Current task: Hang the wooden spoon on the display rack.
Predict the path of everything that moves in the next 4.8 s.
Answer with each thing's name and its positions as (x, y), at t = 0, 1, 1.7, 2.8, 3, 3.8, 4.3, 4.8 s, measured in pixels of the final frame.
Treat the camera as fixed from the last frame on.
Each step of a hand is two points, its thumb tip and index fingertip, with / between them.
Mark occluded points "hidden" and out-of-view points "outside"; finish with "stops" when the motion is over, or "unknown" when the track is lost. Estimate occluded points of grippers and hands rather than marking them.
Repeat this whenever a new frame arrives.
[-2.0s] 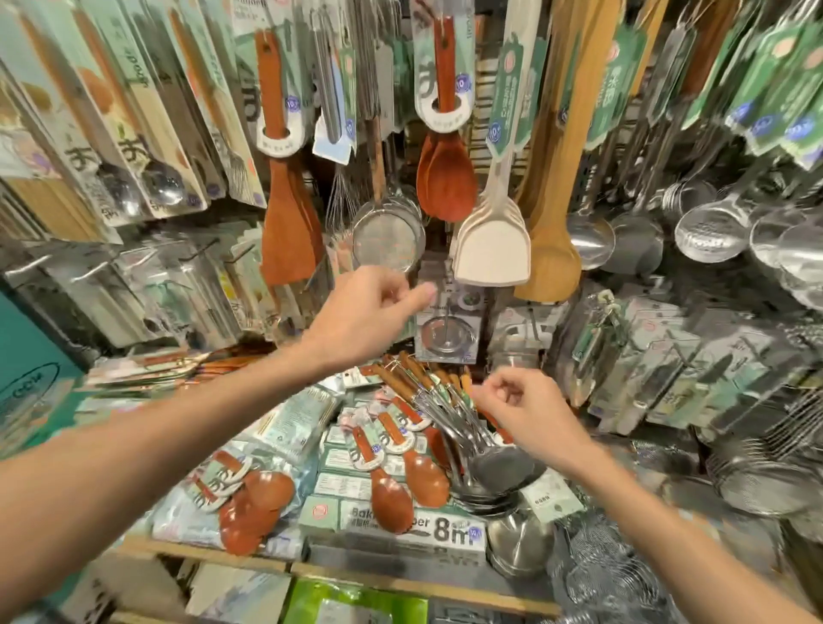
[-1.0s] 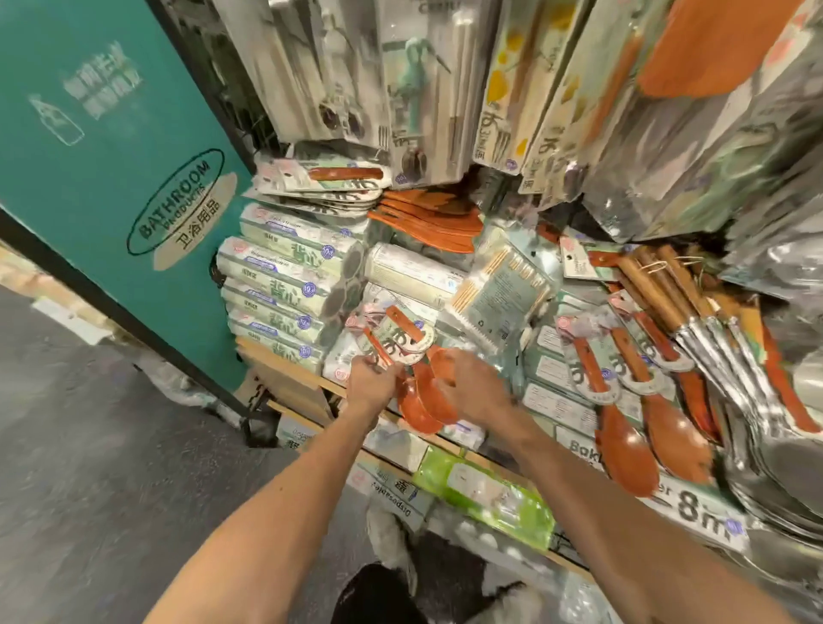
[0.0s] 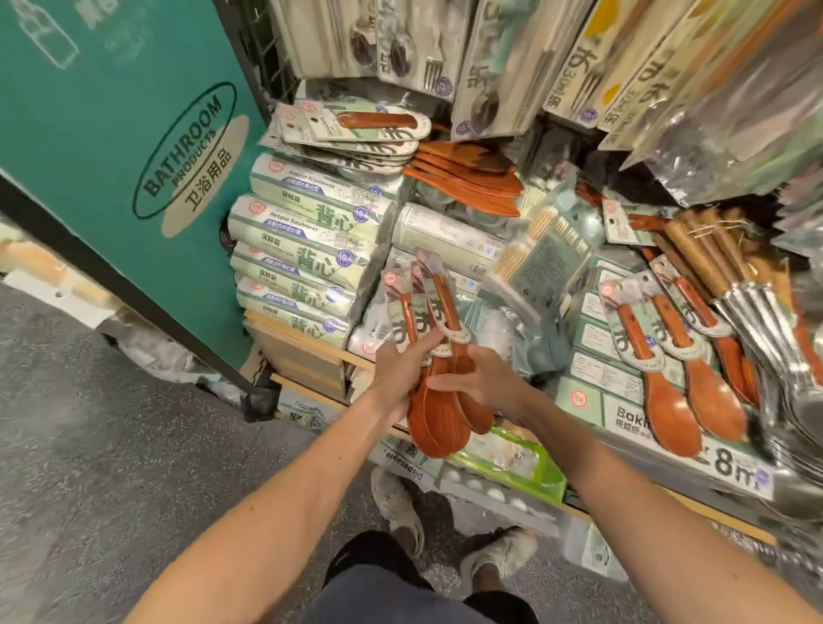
wooden rice spoon: (417, 371) outside hidden hidden hidden hidden hidden hidden
wooden rice spoon: (459, 347) outside outside hidden hidden hidden hidden hidden
wooden rice spoon: (440, 371) hidden outside hidden hidden hidden hidden hidden
left hand: (446, 336)/(443, 333) outside unknown
right hand: (430, 386)/(429, 372) outside unknown

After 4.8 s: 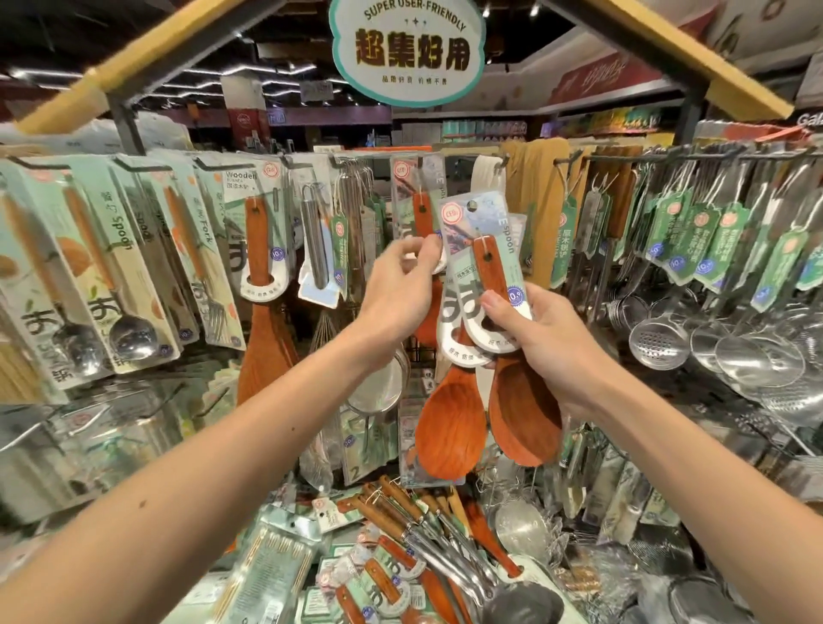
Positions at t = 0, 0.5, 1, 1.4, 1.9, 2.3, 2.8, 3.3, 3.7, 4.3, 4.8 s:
wooden rice spoon: (508, 335) (451, 367) (476, 347) (452, 283) (431, 273) (398, 262) hidden hidden hidden hidden hidden
wooden rice spoon: (459, 360) (392, 391) (366, 382) (341, 341) (339, 334) (339, 362) (394, 306) (401, 293) (407, 285) (415, 288) (412, 273)
left hand: (432, 233)/(430, 242) (403, 285)/(416, 301) (379, 259)/(375, 269) (347, 212)/(356, 227) (351, 212)/(355, 225) (344, 254)/(320, 236) (397, 204)/(406, 192) (412, 203)/(422, 173) (418, 187)/(423, 149) (422, 173)/(421, 145) (415, 195)/(411, 168)
right hand: (483, 293)/(471, 294) (435, 307)/(426, 294) (459, 274)/(450, 287) (433, 192)/(437, 204) (424, 198)/(424, 216) (411, 261)/(439, 247) (404, 312)/(430, 243) (413, 291)/(420, 229) (417, 281)/(425, 218) (422, 286)/(430, 226) (414, 292)/(420, 236)

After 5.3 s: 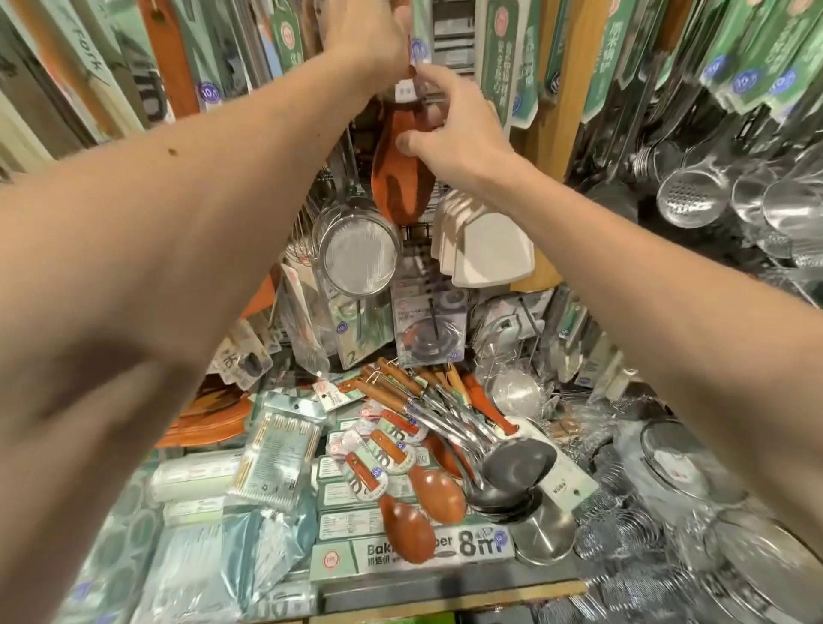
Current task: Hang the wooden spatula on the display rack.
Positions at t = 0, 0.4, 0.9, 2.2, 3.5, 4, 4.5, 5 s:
wooden rice spoon: (405, 109) (317, 66) stops
wooden spatula: (219, 416) (219, 416) (219, 416) (207, 457) (335, 521) (326, 449) (300, 400) (353, 420)
wooden spatula: hidden hidden (124, 448) (100, 492) hidden hidden (248, 540) (351, 499)
wooden spatula: hidden hidden (118, 433) (86, 482) outside outside (263, 518) (379, 482)
light brown wooden spatula: (203, 425) (203, 425) (203, 425) (88, 477) outside (383, 578) (356, 457) (458, 407)
left hand: (392, 2)/(387, 29) (328, 249)/(316, 269) (189, 484)/(184, 491) (144, 456)/(149, 460) outside/(353, 573) (320, 529)/(314, 466) (216, 377)/(263, 393) (281, 319)/(333, 358)
right hand: (405, 137)/(418, 62) (394, 375)/(396, 373) (256, 479)/(261, 471) (182, 504)/(138, 465) (318, 620)/(311, 617) (300, 506)/(294, 474) (296, 380)/(291, 354) (384, 345)/(363, 306)

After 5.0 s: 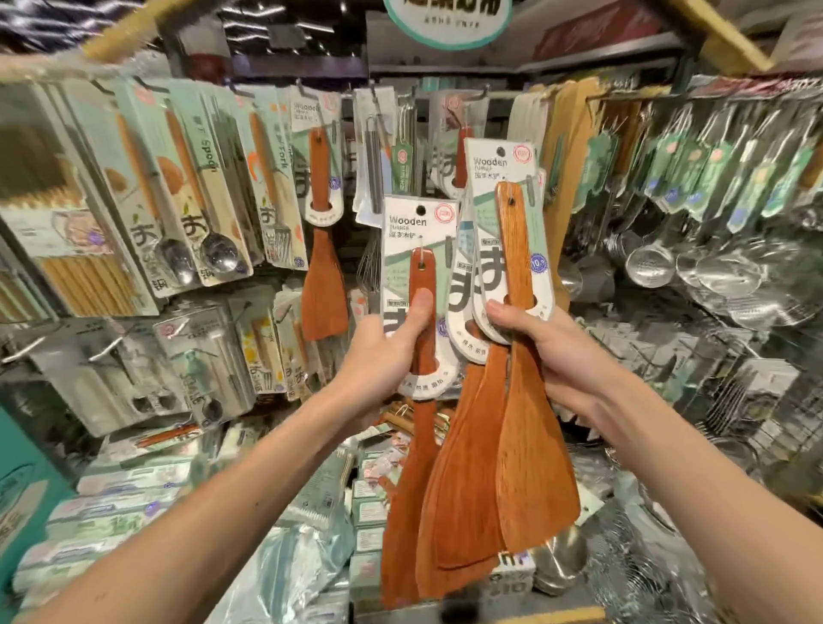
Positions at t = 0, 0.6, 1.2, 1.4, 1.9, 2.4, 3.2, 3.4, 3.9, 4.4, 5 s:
wooden spatula: (422, 401) (345, 371) (287, 260) (295, 255) (289, 261) (305, 230) (308, 239) stops
wooden spatula: (465, 392) (455, 364) (382, 315) (377, 310) (363, 296) (359, 286) (360, 303) (332, 321) (273, 371) (264, 276) (297, 249)
wooden spatula: (491, 367) (480, 344) (405, 299) (400, 294) (383, 281) (380, 273) (384, 290) (370, 304) (374, 309) (357, 278) (368, 265)
light brown wooden spatula: (522, 345) (503, 324) (427, 278) (421, 271) (403, 257) (405, 248) (414, 258) (398, 274) (409, 287) (392, 254) (402, 241)
left hand: (431, 292)/(450, 321) (349, 243)/(354, 256) (298, 124)/(281, 129) (301, 111)/(289, 117) (286, 124)/(279, 137) (308, 135)/(287, 133) (325, 161)/(350, 196) (326, 195)/(345, 209) (292, 239)/(279, 189) (277, 136)/(267, 100) (305, 139)/(299, 107)
right hand: (484, 308)/(469, 292) (463, 296)/(454, 283) (385, 252)/(381, 238) (381, 249)/(377, 233) (366, 239)/(360, 227) (370, 233)/(362, 223) (378, 253)/(372, 239) (360, 265)/(353, 248) (369, 274)/(360, 266) (347, 239)/(343, 234) (359, 227)/(356, 216)

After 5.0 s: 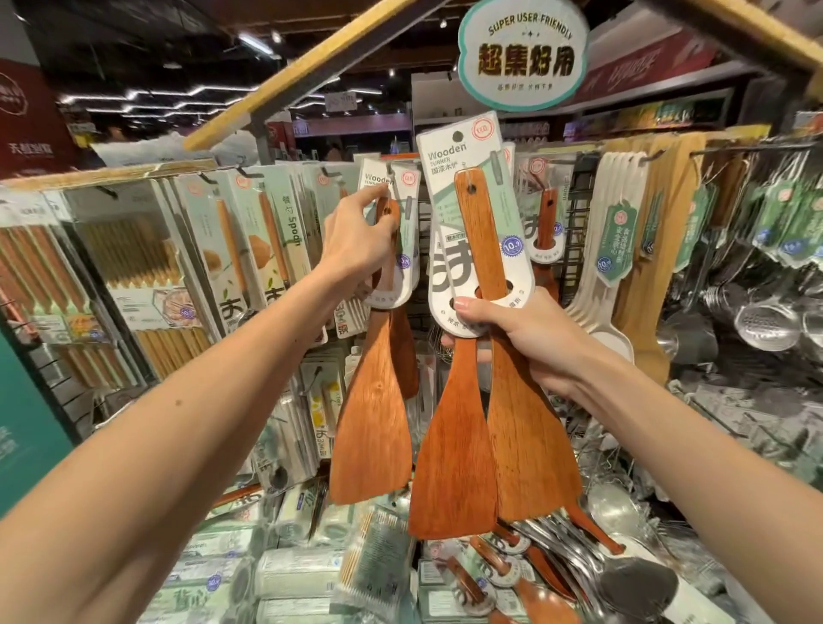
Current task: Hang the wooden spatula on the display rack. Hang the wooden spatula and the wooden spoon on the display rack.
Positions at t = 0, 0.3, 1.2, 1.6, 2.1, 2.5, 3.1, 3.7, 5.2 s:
wooden spatula: (381, 324) (382, 302) (374, 389) (374, 389) hidden hidden hidden hidden hidden
wooden spatula: (464, 347) (474, 348) (401, 394) (371, 341) (391, 346) (391, 343) (390, 295) hidden hidden
light brown wooden spatula: (502, 322) (509, 322) (469, 359) (495, 346) (504, 346) (498, 337) (490, 346) (395, 377) (394, 401)
left hand: (391, 213)/(384, 182) (384, 238)/(387, 185) (411, 299)/(384, 281) (375, 232)/(374, 188) (390, 216)/(385, 182) (383, 222)/(377, 187) (392, 242)/(393, 210) (378, 209)/(375, 196) (363, 310)/(362, 308)
right hand: (454, 307)/(450, 295) (463, 309)/(462, 295) (418, 348)/(416, 339) (459, 288)/(452, 319) (473, 285)/(462, 312) (467, 277)/(457, 304) (460, 292)/(448, 317) (417, 241)/(441, 227) (402, 347)/(411, 328)

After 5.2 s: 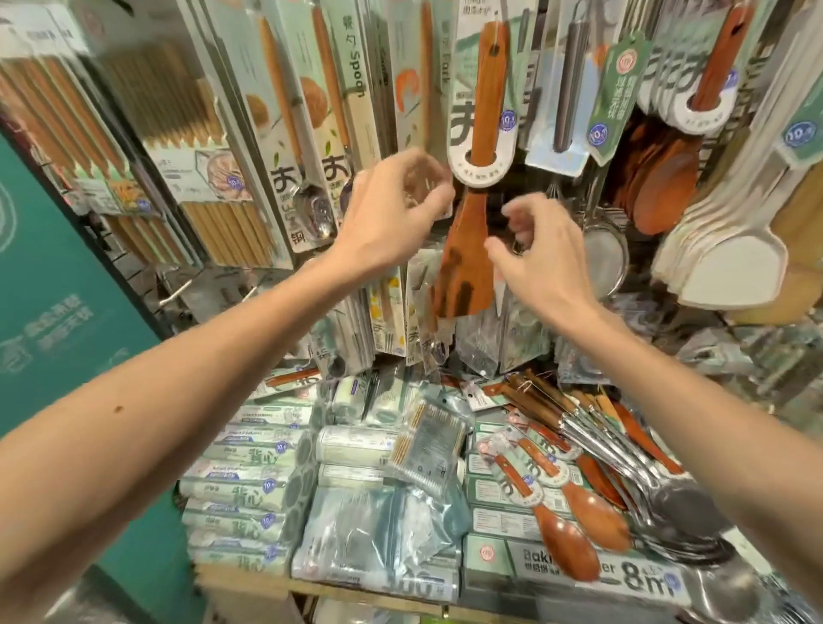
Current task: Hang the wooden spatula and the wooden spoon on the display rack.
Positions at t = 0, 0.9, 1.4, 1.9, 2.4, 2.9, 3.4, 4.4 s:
wooden spatula: (315, 373) (306, 377) (302, 425) (308, 434) (394, 483) (654, 540) (699, 517) (598, 536)
bunch of wooden rice spoons: (547, 491) (547, 491) (547, 491) (547, 491) (547, 491) (547, 491) (557, 491) (508, 529)
left hand: (449, 185)/(446, 184) (260, 390)/(255, 396) (232, 434)/(234, 427) (204, 412)/(208, 411) (287, 433)/(289, 434) (523, 468)/(524, 486) (577, 464)/(503, 461) (542, 504)/(510, 460)
right hand: (489, 238)/(502, 215) (285, 410)/(287, 383) (294, 438)/(306, 412) (309, 462)/(325, 407) (370, 507)/(381, 498) (614, 501)/(610, 509) (654, 474)/(653, 485) (567, 479)/(552, 484)

